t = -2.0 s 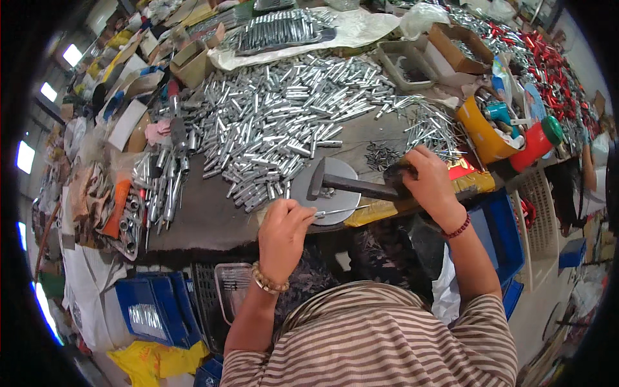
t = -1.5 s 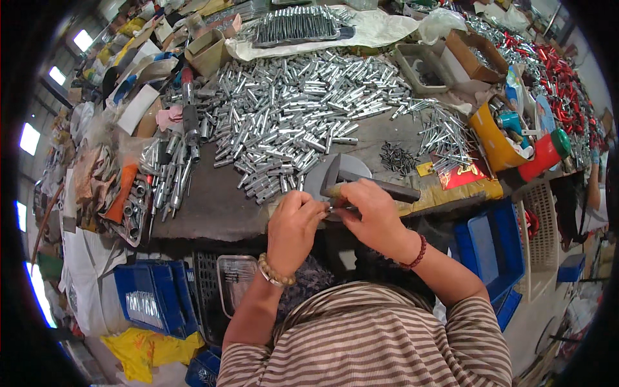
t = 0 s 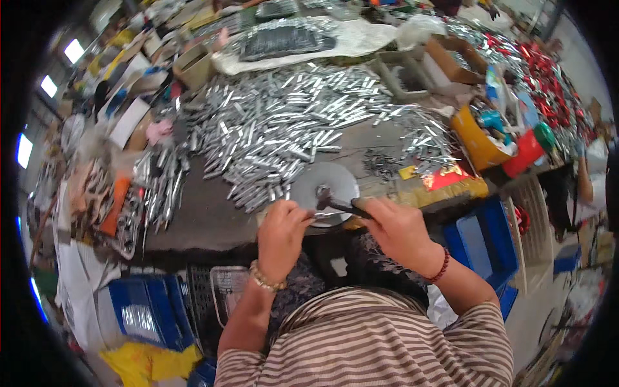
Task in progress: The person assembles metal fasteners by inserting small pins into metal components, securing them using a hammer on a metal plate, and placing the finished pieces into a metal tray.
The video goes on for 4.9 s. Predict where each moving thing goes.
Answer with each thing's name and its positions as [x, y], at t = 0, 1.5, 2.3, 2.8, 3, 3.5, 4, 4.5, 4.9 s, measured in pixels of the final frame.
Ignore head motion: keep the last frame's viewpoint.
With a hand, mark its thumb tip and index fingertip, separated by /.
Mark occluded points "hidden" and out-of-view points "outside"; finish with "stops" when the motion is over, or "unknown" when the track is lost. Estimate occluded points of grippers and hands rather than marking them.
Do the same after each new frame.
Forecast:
hammer with dark handle: [350, 209] [348, 191] stops
silver socket with jointed rod: [321, 215] [308, 237] [239, 300] hidden hidden hidden hidden hidden hidden
silver cylindrical socket: hidden hidden hidden hidden hidden [275, 198] [263, 217] [302, 213] [302, 214]
left hand: [304, 220]/[304, 214] [307, 239]/[284, 216] [240, 299]/[234, 299] [213, 289]/[214, 291] [206, 249]/[205, 248] [278, 209]/[273, 192] [263, 224]/[261, 209] [301, 217]/[303, 210] [304, 218]/[300, 213]
right hand: [363, 222]/[356, 205] [326, 270]/[329, 256] [352, 216]/[346, 201] [343, 228]/[339, 218] [341, 228]/[338, 220] [345, 246]/[346, 235] [434, 173]/[436, 169] [417, 176]/[420, 169] [381, 189]/[384, 175]

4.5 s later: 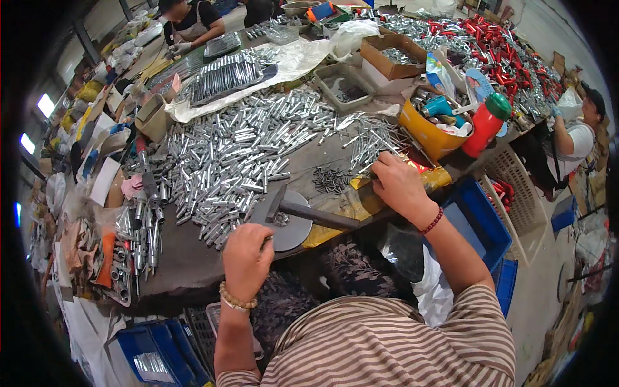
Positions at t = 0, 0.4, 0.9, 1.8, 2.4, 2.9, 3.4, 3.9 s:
thin silver rod: hidden [345, 185] [292, 234] [290, 236] [299, 234] [300, 232] [290, 235] hidden
right hand: [376, 181]/[377, 173] [338, 202]/[338, 188] [311, 234]/[308, 230] [306, 240]/[301, 236] [350, 194]/[348, 190] [332, 204]/[326, 196] [286, 236]/[267, 218] [282, 234]/[265, 223]

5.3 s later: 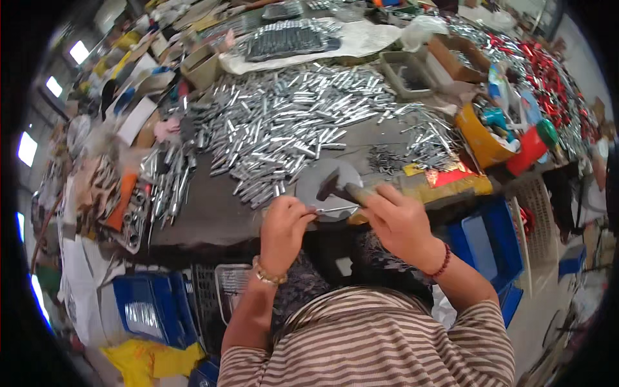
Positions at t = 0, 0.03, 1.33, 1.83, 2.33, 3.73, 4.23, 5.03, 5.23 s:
silver cylindrical socket: [315, 211] [313, 213] [314, 213] [296, 222] [242, 299] hidden hidden hidden hidden
thin silver rod: [340, 208] [339, 209] [331, 235] [315, 253] hidden hidden hidden hidden hidden
silver cylindrical socket: hidden hidden hidden hidden hidden [234, 204] [232, 208] [308, 214] [307, 216]
left hand: [306, 217]/[306, 210] [306, 218]/[306, 211] [303, 229]/[289, 205] [297, 238]/[279, 220] [244, 300]/[240, 299] [240, 208]/[231, 199] [237, 207]/[232, 205] [313, 219]/[312, 207] [308, 219]/[306, 212]
right hand: [364, 216]/[353, 197] [364, 216]/[352, 198] [337, 251]/[339, 241] [329, 258]/[328, 244] [356, 206]/[352, 194] [370, 220]/[372, 211] [431, 164]/[427, 155] [352, 211]/[351, 205] [348, 213]/[346, 208]

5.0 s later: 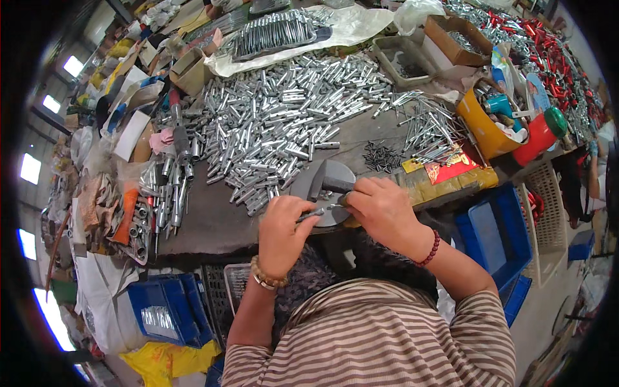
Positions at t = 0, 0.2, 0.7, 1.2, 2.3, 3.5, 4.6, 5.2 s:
left hand: [315, 219]/[313, 208] [310, 219]/[307, 212] [311, 221]/[310, 212] [310, 222]/[308, 216] [308, 222]/[306, 217] [289, 217]/[288, 202] [295, 215]/[294, 213] [307, 219]/[304, 217]
right hand: [354, 210]/[353, 205] [350, 213]/[347, 208] [347, 212]/[346, 211] [355, 208]/[355, 201] [357, 189]/[359, 177] [291, 215]/[293, 202] [311, 219]/[301, 205] [359, 193]/[357, 186]

